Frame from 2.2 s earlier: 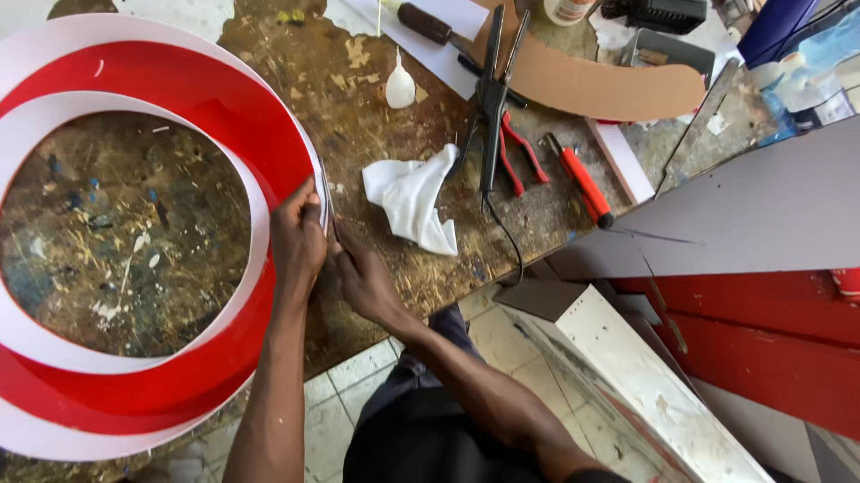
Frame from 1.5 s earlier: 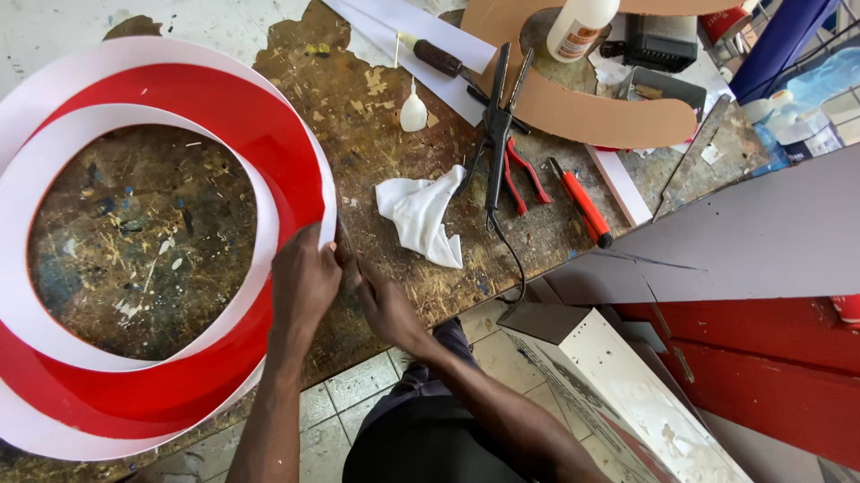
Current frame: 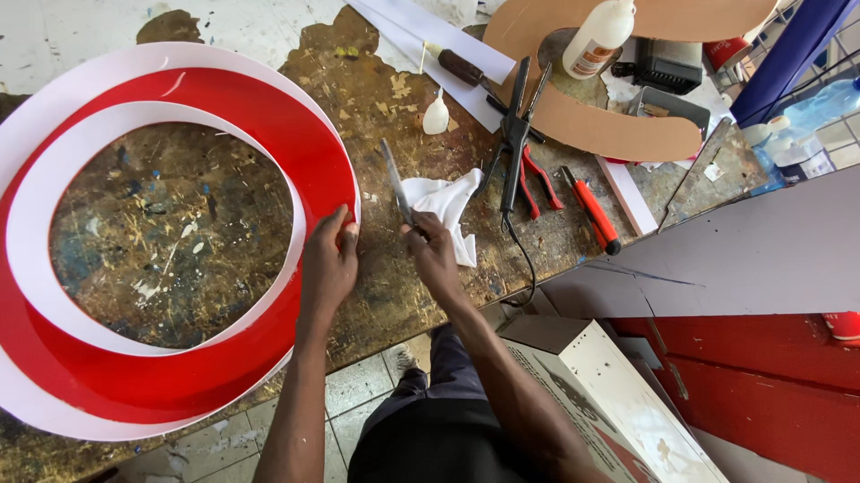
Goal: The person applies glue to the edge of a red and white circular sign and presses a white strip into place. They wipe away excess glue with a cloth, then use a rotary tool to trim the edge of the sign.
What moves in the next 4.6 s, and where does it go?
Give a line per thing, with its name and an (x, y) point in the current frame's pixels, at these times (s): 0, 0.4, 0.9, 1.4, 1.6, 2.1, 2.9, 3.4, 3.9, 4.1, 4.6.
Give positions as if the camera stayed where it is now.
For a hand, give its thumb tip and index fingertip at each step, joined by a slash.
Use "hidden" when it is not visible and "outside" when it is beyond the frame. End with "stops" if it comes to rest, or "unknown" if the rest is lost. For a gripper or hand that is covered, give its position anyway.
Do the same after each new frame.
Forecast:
red and white ring-shaped sign: (164, 239) (176, 228) (192, 213) (180, 215) (180, 216) (178, 233) (169, 219) (165, 236) (177, 243) (176, 234) (165, 242)
flat metal file: (398, 188) (358, 200) (362, 198) (356, 197) (355, 193) (360, 219) (354, 217) (355, 211) (358, 209) (358, 202) (367, 188)
left hand: (351, 229)/(345, 208) (351, 214)/(349, 192) (353, 218)/(347, 200) (343, 219)/(346, 201) (342, 215)/(348, 200) (340, 215)/(350, 209) (346, 204)/(348, 182) (337, 207)/(347, 200) (345, 217)/(349, 206) (352, 214)/(350, 199) (367, 237)/(344, 199)
right hand: (404, 231)/(403, 213) (356, 255)/(361, 216) (360, 248)/(357, 222) (363, 256)/(357, 224) (362, 244)/(357, 215) (367, 256)/(358, 233) (359, 249)/(355, 223) (359, 254)/(349, 231) (359, 248)/(351, 224) (363, 243)/(355, 220) (378, 211)/(372, 246)

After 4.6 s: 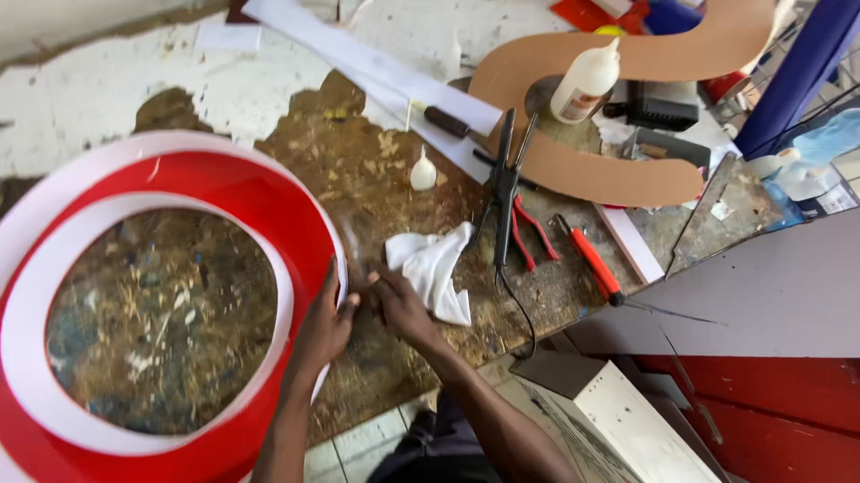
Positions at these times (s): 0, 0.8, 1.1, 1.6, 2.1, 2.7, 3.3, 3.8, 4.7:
red and white ring-shaped sign: (153, 322) (123, 349) (120, 349) (110, 348) (99, 358) (96, 354) (98, 358) (138, 353) (145, 346)
flat metal file: (357, 248) (320, 276) (316, 268) (309, 266) (303, 248) (309, 236) (324, 248) (365, 245) (384, 238)
left hand: (358, 298)/(335, 259) (322, 312)/(308, 263) (314, 309)/(298, 259) (305, 298)/(291, 249) (296, 306)/(279, 247) (306, 299)/(290, 241) (323, 294)/(312, 241) (352, 296)/(339, 258) (359, 285)/(351, 285)
right hand: (369, 271)/(365, 307) (344, 340)/(331, 300) (331, 338)/(329, 298) (319, 339)/(314, 298) (321, 324)/(319, 283) (323, 308)/(318, 267) (340, 260)/(322, 277) (378, 287)/(367, 277) (385, 292)/(381, 272)

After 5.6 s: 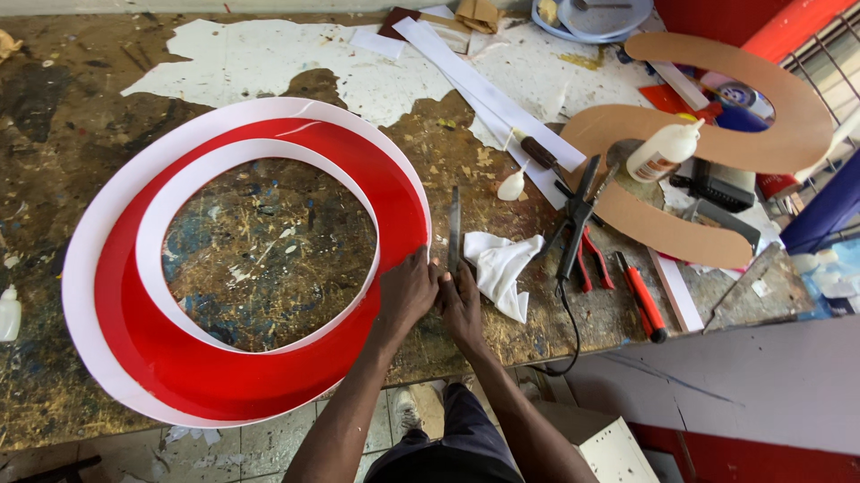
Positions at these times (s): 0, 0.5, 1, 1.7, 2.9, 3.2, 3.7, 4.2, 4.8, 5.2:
red and white ring-shaped sign: (249, 262) (258, 259) (274, 245) (282, 239) (280, 234) (281, 230) (284, 222) (264, 232) (260, 237) (253, 239)
flat metal file: (454, 231) (440, 237) (407, 217) (422, 204) (434, 193) (435, 190) (434, 179) (421, 206) (417, 184) (403, 211)
left hand: (434, 260)/(425, 256) (422, 272)/(417, 264) (414, 248)/(419, 252) (423, 230)/(430, 208) (424, 229)/(423, 196) (424, 225)/(423, 190) (427, 223)/(428, 186) (417, 226)/(421, 199) (426, 230)/(426, 196) (404, 229)/(407, 202)
right hand: (447, 276)/(449, 257) (446, 291)/(443, 261) (411, 287)/(410, 250) (417, 278)/(421, 241) (428, 254)/(434, 221) (428, 253)/(433, 220) (427, 242)/(433, 205) (419, 271)/(422, 235) (419, 245)/(422, 210) (423, 226)/(423, 189)

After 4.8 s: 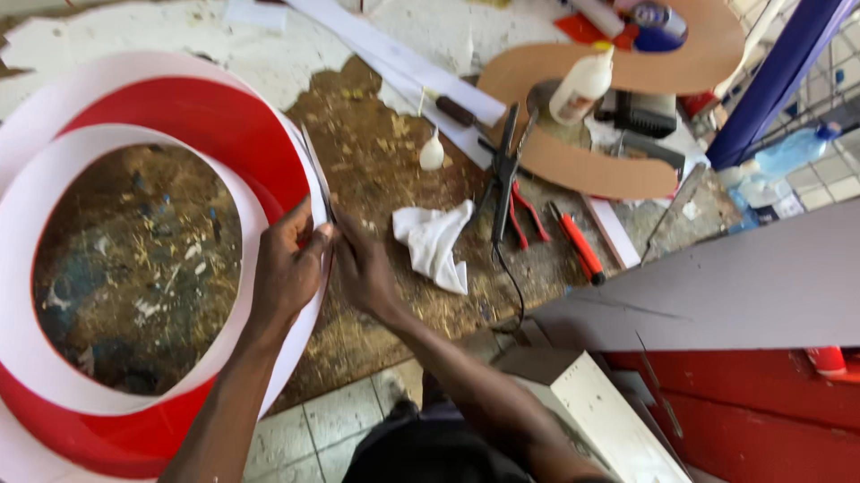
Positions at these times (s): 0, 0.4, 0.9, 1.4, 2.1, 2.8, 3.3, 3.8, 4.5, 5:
red and white ring-shaped sign: (134, 271) (130, 273) (122, 266) (125, 270) (141, 258) (129, 272) (152, 258) (158, 256) (148, 264) (157, 272)
flat metal file: (317, 172) (309, 204) (304, 187) (310, 187) (317, 174) (306, 199) (328, 203) (340, 194) (377, 188) (368, 228)
left hand: (335, 222)/(329, 184) (312, 224)/(311, 193) (302, 217)/(302, 185) (312, 221)/(301, 177) (320, 216)/(309, 180) (321, 229)/(318, 198) (327, 227)/(320, 190) (344, 231)/(338, 193) (330, 255)/(325, 216) (333, 250)/(325, 217)
right hand: (335, 238)/(330, 199) (336, 216)/(326, 176) (329, 271)/(319, 234) (332, 264)/(322, 230) (331, 251)/(325, 215) (341, 287)/(328, 245) (343, 282)/(338, 243) (358, 270)/(350, 229) (380, 226)/(385, 207) (433, 204)/(426, 192)

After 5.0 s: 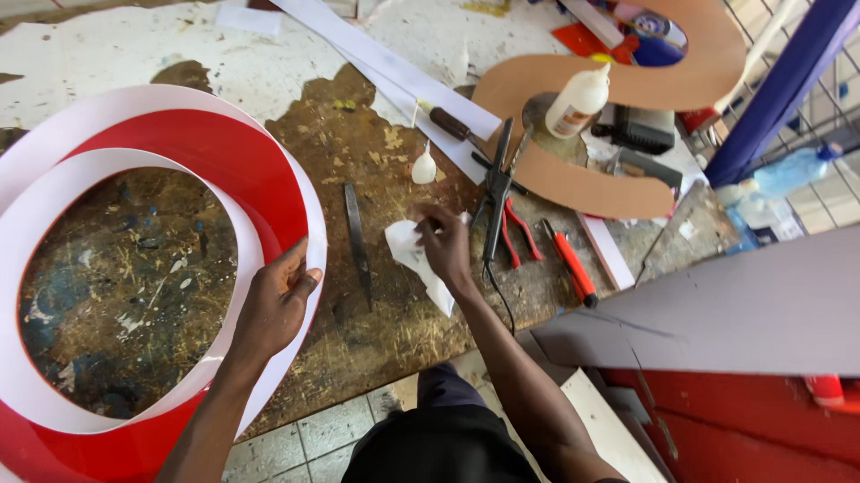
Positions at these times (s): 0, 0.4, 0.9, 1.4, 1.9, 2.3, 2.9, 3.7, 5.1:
red and white ring-shaped sign: (129, 295) (121, 301) (104, 312) (73, 330) (65, 336) (63, 336) (76, 328) (77, 325) (89, 314)
small white glue bottle: (423, 168) (410, 165) (404, 170) (305, 173) (258, 184) (234, 191) (232, 194) (236, 202) (262, 231)
left hand: (315, 271)/(309, 237) (305, 260)/(304, 218) (271, 260)/(267, 210) (255, 267)/(221, 193) (257, 260)/(221, 186) (260, 258)/(228, 186) (267, 256)/(236, 191) (269, 257)/(239, 190) (275, 248)/(245, 183)
right hand: (422, 221)/(415, 209) (401, 177)/(409, 146) (393, 179)/(399, 154) (306, 177)/(296, 130) (282, 172)/(268, 122) (281, 174)/(263, 128) (285, 177)/(269, 134) (293, 182)/(280, 143) (307, 208)/(294, 179)

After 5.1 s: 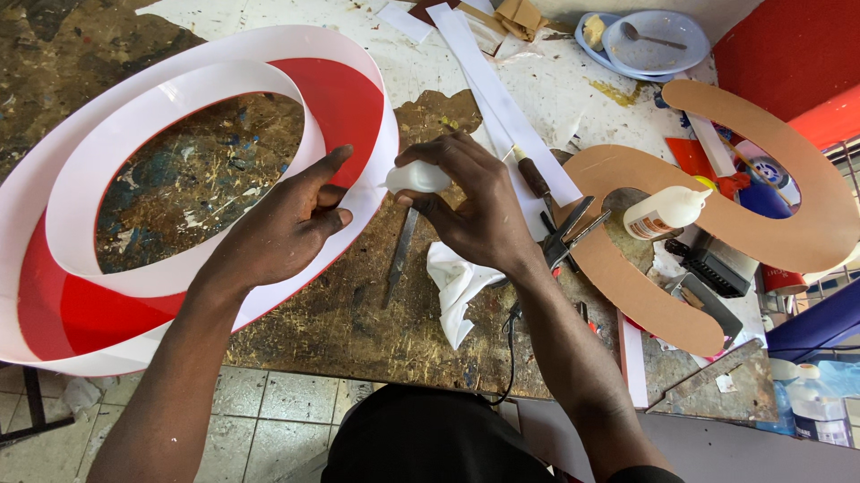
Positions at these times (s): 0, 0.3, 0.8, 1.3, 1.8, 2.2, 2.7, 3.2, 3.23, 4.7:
red and white ring-shaped sign: (185, 196) (189, 195) (194, 194) (196, 194) (208, 193) (208, 190) (202, 186) (191, 197) (190, 199) (240, 191)
small white glue bottle: (419, 178) (430, 181) (447, 190) (476, 213) (452, 199) stops
brown-handled tool with pale tip: (531, 176) (531, 176) (531, 176) (531, 176) (531, 176) (532, 165) (493, 214) (428, 215) (427, 217) (517, 172)
white cloth: (456, 286) (456, 286) (456, 286) (456, 286) (456, 286) (456, 286) (456, 286) (456, 286) (456, 286) (440, 295)
left hand: (346, 213)/(349, 150) (346, 213)/(350, 147) (343, 214)/(348, 151) (339, 216)/(348, 151) (332, 215)/(337, 145) (340, 211)/(342, 143) (333, 201)/(336, 130) (334, 218)/(337, 145) (334, 220)/(336, 147) (346, 236)/(340, 165)
right hand: (394, 190)/(397, 162) (403, 193)/(403, 165) (415, 204)/(419, 175) (457, 224)/(474, 209) (444, 211)/(445, 184) (521, 172)/(528, 162) (453, 233)/(460, 209) (434, 198)/(406, 215) (431, 197)/(405, 213) (423, 277)/(417, 267)

